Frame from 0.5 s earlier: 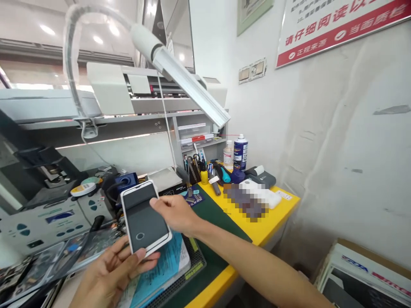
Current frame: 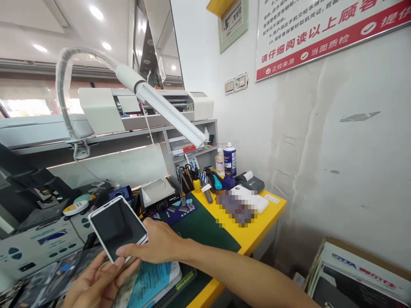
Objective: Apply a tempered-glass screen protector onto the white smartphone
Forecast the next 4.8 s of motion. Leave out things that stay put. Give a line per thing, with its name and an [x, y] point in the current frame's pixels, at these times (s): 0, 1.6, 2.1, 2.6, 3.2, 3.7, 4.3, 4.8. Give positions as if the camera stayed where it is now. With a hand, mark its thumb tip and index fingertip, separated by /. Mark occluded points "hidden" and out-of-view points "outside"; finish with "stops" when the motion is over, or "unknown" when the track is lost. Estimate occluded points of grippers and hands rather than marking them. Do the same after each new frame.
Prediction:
white smartphone: [118, 229] [140, 210] [140, 212] [137, 208] [113, 237] [103, 232] [112, 233] [112, 232]
tempered-glass screen protector: [118, 228] [140, 209] [140, 211] [137, 206] [114, 235] [116, 228] [124, 228] [124, 229]
right hand: [117, 257]/[136, 236] [144, 215]/[150, 220] [142, 216]/[149, 221] [141, 214]/[143, 222] [127, 240]/[124, 251] [131, 232]/[133, 229] [137, 228]/[134, 228] [140, 225]/[132, 231]

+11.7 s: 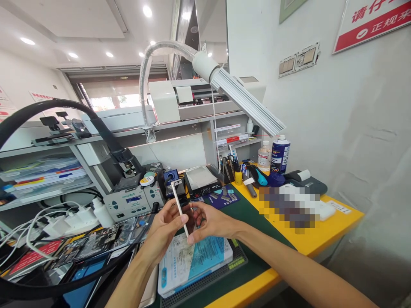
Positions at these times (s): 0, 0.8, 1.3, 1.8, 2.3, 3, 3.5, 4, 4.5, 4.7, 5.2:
white smartphone: [182, 211] [181, 212] [180, 211] [180, 210] [179, 207] [170, 219] [172, 231] [178, 239] [182, 245] [183, 249] [184, 250]
tempered-glass screen protector: hidden hidden hidden hidden hidden [176, 216] [177, 226] [182, 233] [186, 239] [187, 242] [188, 243]
left hand: [187, 214]/[186, 198] [186, 214]/[186, 198] [186, 213]/[185, 197] [185, 213]/[184, 195] [183, 210]/[182, 195] [178, 225]/[172, 205] [183, 236]/[174, 217] [182, 241]/[179, 222] [142, 234]/[161, 240] [142, 234]/[162, 245] [143, 234]/[160, 252]
right hand: [191, 249]/[183, 209] [190, 249]/[184, 209] [190, 247]/[183, 208] [190, 247]/[184, 205] [188, 244]/[185, 202] [190, 249]/[182, 210] [195, 255]/[182, 218] [205, 259]/[187, 221] [211, 260]/[190, 224] [212, 261]/[190, 226] [210, 257]/[191, 226]

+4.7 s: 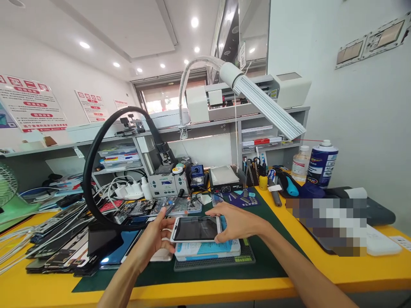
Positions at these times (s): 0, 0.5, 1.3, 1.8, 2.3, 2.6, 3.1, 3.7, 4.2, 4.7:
tempered-glass screen protector: [200, 224] [200, 224] [199, 213] [203, 196] [199, 186] [196, 199] [187, 201] [187, 203] [189, 200] [188, 199]
clear plastic backing film: [184, 204] [184, 204] [181, 205] [172, 206] [173, 203] [178, 202] [181, 203] [181, 205] [182, 202] [183, 197]
left hand: [168, 207]/[181, 221] [169, 207]/[179, 226] [161, 202]/[158, 201] [160, 196]/[159, 197] [157, 191]/[157, 194] [164, 193]/[165, 194] [167, 195]/[172, 194] [167, 195]/[171, 193] [162, 192]/[166, 190] [161, 192]/[164, 191]
right hand: [217, 245]/[205, 213] [216, 241]/[205, 213] [212, 229]/[205, 207] [212, 209]/[209, 190] [217, 203]/[212, 186] [212, 208]/[210, 188] [205, 218]/[200, 202] [205, 218]/[198, 204] [208, 212]/[202, 202] [208, 213]/[202, 203]

